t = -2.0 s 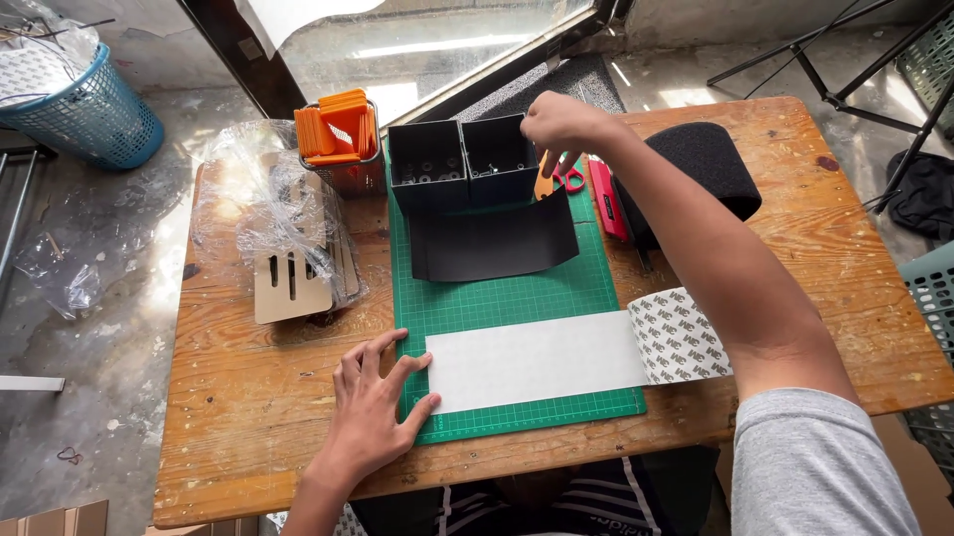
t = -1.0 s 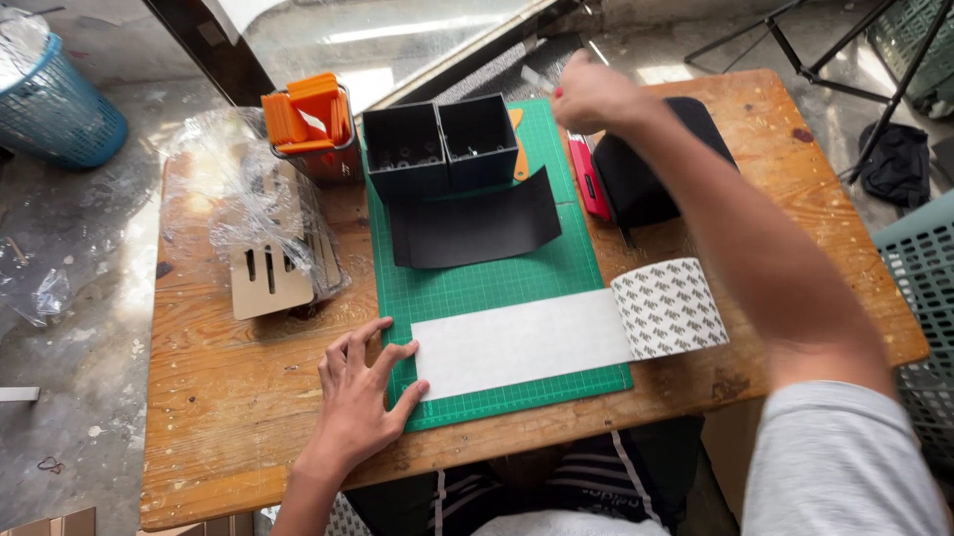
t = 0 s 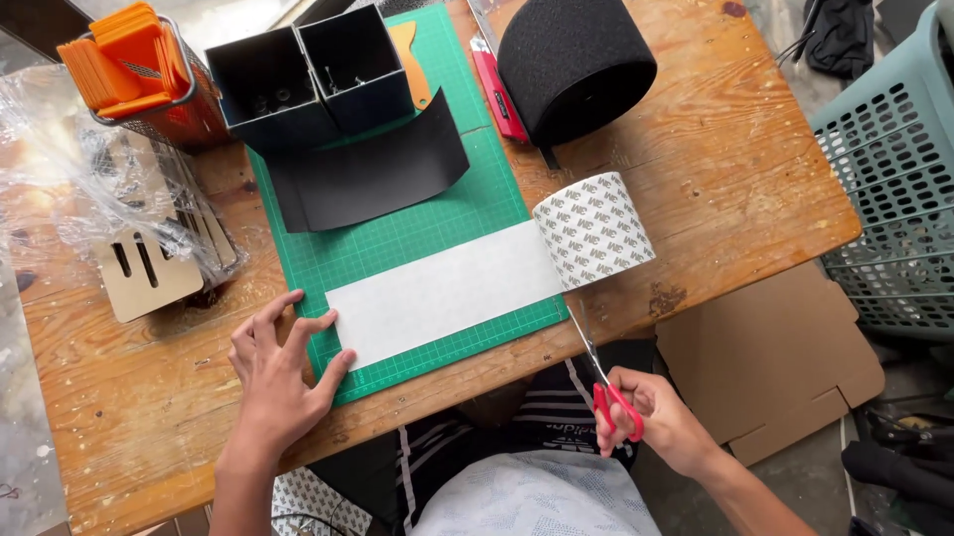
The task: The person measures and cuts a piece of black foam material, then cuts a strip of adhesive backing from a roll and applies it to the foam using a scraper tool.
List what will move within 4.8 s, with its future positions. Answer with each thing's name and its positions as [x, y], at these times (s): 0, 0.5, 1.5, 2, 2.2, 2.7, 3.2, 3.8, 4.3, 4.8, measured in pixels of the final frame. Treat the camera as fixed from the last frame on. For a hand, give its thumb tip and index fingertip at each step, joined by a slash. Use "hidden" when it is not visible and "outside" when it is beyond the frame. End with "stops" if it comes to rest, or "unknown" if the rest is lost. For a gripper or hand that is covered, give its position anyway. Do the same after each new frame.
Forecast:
red-handled scissors: [602, 380] [589, 368] [597, 364] [582, 363] [582, 362] [581, 361] [580, 360] [578, 360] [671, 332] [413, 14]
right hand: [604, 405]/[610, 416] [584, 393]/[608, 404] [590, 383]/[615, 400] [573, 392]/[593, 396] [572, 391]/[592, 394] [572, 388]/[594, 394] [573, 387]/[596, 394] [571, 388]/[588, 394] [669, 365]/[666, 353] [407, 46]/[448, 29]

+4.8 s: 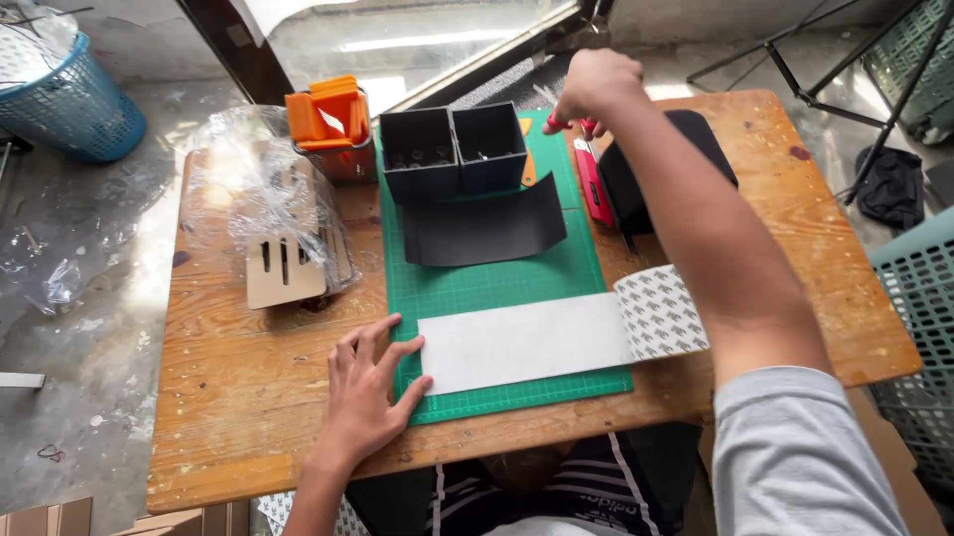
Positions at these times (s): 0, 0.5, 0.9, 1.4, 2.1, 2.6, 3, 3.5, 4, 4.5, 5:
red-handled scissors: [553, 115] [538, 141] [539, 142] [538, 143] [543, 157] [548, 143] stops
roll of white 3M adhesive tape: [660, 313] [660, 313] [660, 313] [660, 313] [660, 313] [656, 296] [699, 297] [712, 285] [713, 289] [714, 289] [741, 282]
left hand: [430, 384]/[423, 345] [427, 380]/[419, 344] [426, 379]/[419, 344] [425, 377]/[419, 344] [425, 378]/[419, 343] [421, 378]/[413, 332] [360, 379]/[353, 333] [292, 388]/[294, 312] [393, 382]/[326, 343] [427, 382]/[373, 325] [494, 363]/[453, 320]
right hand: [538, 136]/[575, 129] [531, 154]/[559, 131] [543, 148]/[557, 130] [543, 155]/[547, 161] [556, 144]/[549, 140] [576, 357]/[617, 294] [734, 324]/[745, 276] [732, 325]/[773, 295] [728, 325]/[770, 296] [731, 323]/[771, 298] [736, 306]/[796, 298]

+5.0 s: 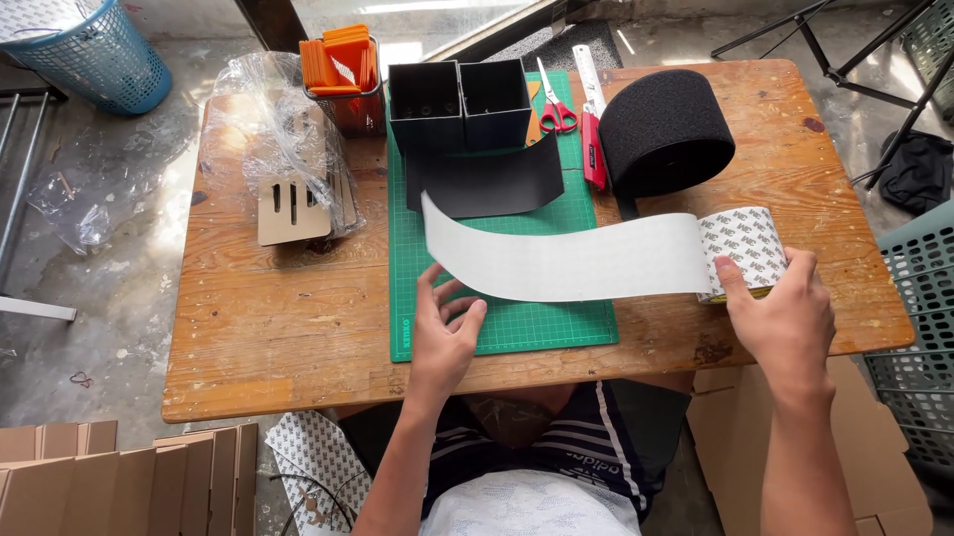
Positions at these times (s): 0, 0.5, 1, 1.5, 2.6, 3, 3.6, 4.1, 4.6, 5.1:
roll of white 3M adhesive tape: [739, 252] [736, 251] [739, 248] [731, 251] [768, 249] [767, 249] [760, 247] [766, 244] [752, 242] [717, 251]
left hand: [481, 303]/[446, 263] [504, 277]/[492, 253] [496, 271]/[479, 278] [438, 310]/[417, 320] [335, 330]/[305, 337] [319, 327]/[289, 339] [317, 328]/[293, 328] [342, 329]/[319, 337] [351, 336]/[311, 296] [354, 334]/[324, 303]
right hand: [723, 262]/[785, 258] [709, 265]/[782, 251] [702, 262]/[787, 249] [785, 251]/[761, 227] [752, 244]/[830, 233] [777, 243]/[806, 215] [739, 247]/[808, 218] [730, 255]/[807, 217] [711, 248]/[822, 197] [718, 252]/[773, 214]

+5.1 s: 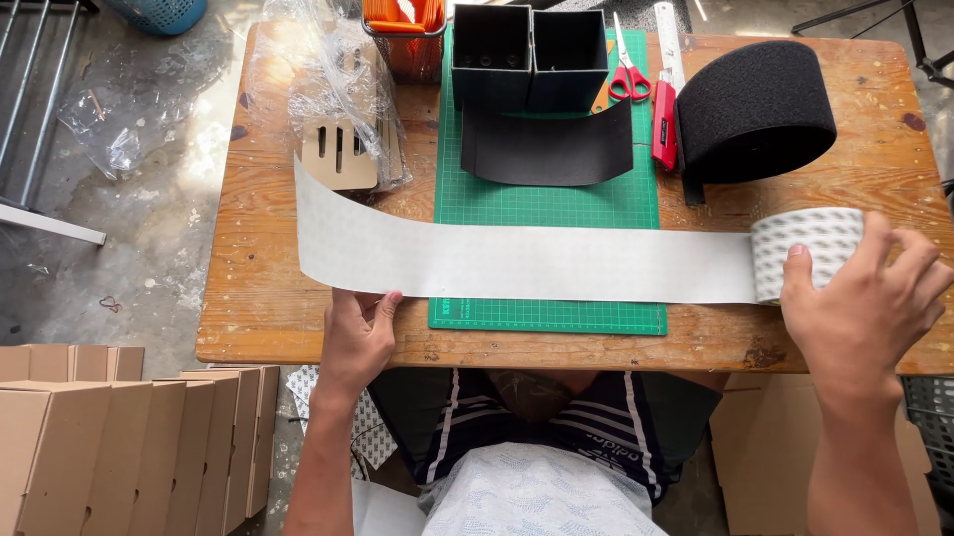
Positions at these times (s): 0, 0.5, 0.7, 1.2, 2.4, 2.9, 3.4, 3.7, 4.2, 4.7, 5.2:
roll of white 3M adhesive tape: [806, 253] [778, 249] [779, 249] [781, 249] [787, 261] [785, 261] [783, 262] [785, 262] [791, 257] [787, 254] [783, 254]
left hand: [397, 296]/[368, 259] [398, 296]/[356, 237] [406, 298]/[366, 248] [400, 295]/[368, 257] [407, 298]/[400, 234] [400, 288]/[397, 237] [413, 291]/[410, 244] [440, 309]/[430, 251] [444, 287]/[465, 247] [465, 284]/[470, 267] [465, 285]/[468, 269]
right hand: [802, 253]/[877, 219] [741, 263]/[841, 224] [739, 260]/[842, 224] [742, 258]/[836, 221] [533, 260]/[533, 266] [523, 262]/[512, 244] [536, 276]/[522, 242] [572, 256]/[563, 212] [645, 242]/[663, 197] [662, 255]/[674, 228] [664, 256]/[673, 251]

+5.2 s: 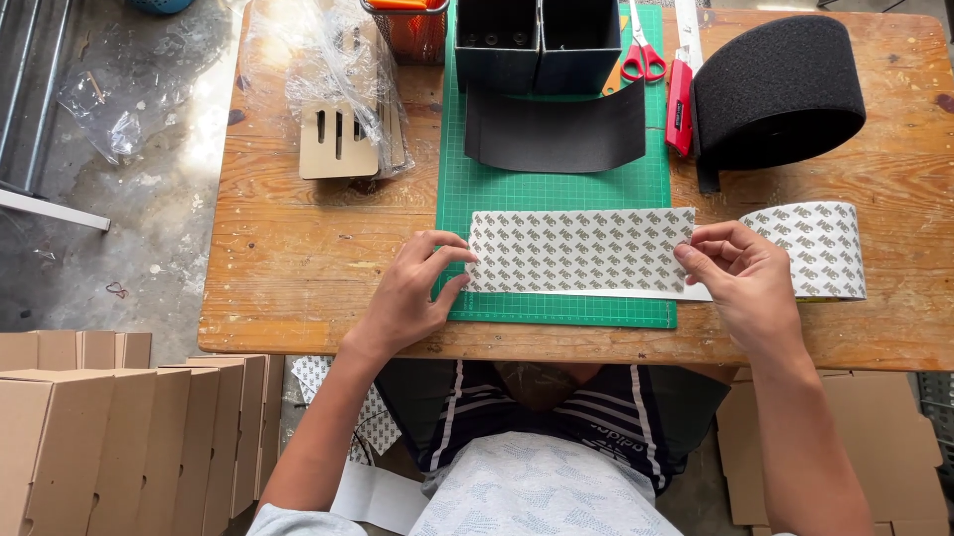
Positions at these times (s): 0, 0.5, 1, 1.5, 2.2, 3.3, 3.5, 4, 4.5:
left hand: [469, 279]/[472, 262] [469, 278]/[473, 263] [471, 280]/[473, 260] [469, 282]/[472, 263] [467, 285]/[467, 273] [466, 280]/[472, 286] stops
right hand: [677, 250]/[686, 245] [673, 259]/[676, 248] [675, 259]/[687, 229] [676, 260]/[687, 229] [675, 247]/[695, 215] [665, 251]/[692, 222] stops

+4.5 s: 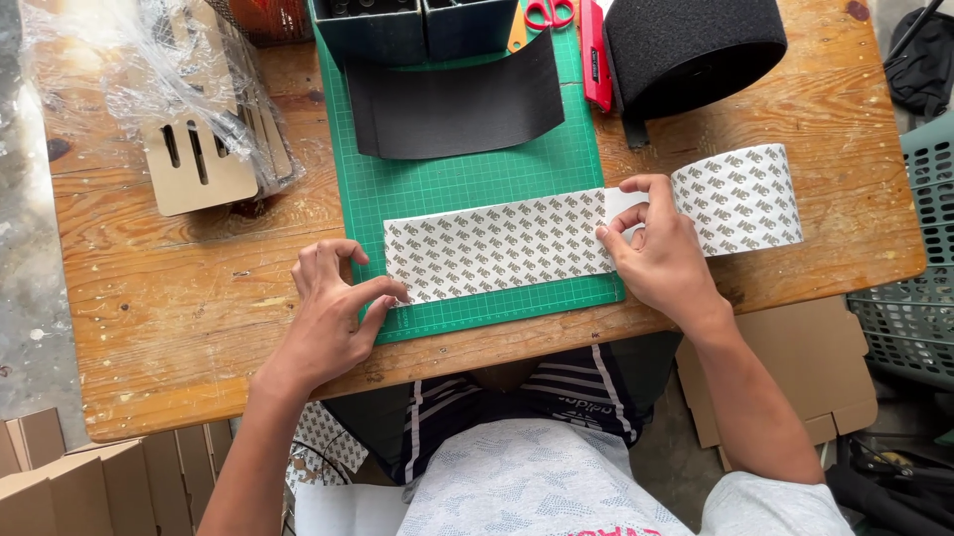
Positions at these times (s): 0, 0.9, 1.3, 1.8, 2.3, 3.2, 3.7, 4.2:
roll of white 3M adhesive tape: [736, 199] [737, 200] [740, 200] [742, 203] [745, 205] [775, 192] stops
right hand: [605, 232]/[620, 188] [605, 235]/[620, 198] [603, 236]/[616, 206] [598, 234]/[604, 224] [606, 237]/[584, 229] outside/[568, 7] outside/[537, 10] outside/[513, 8]

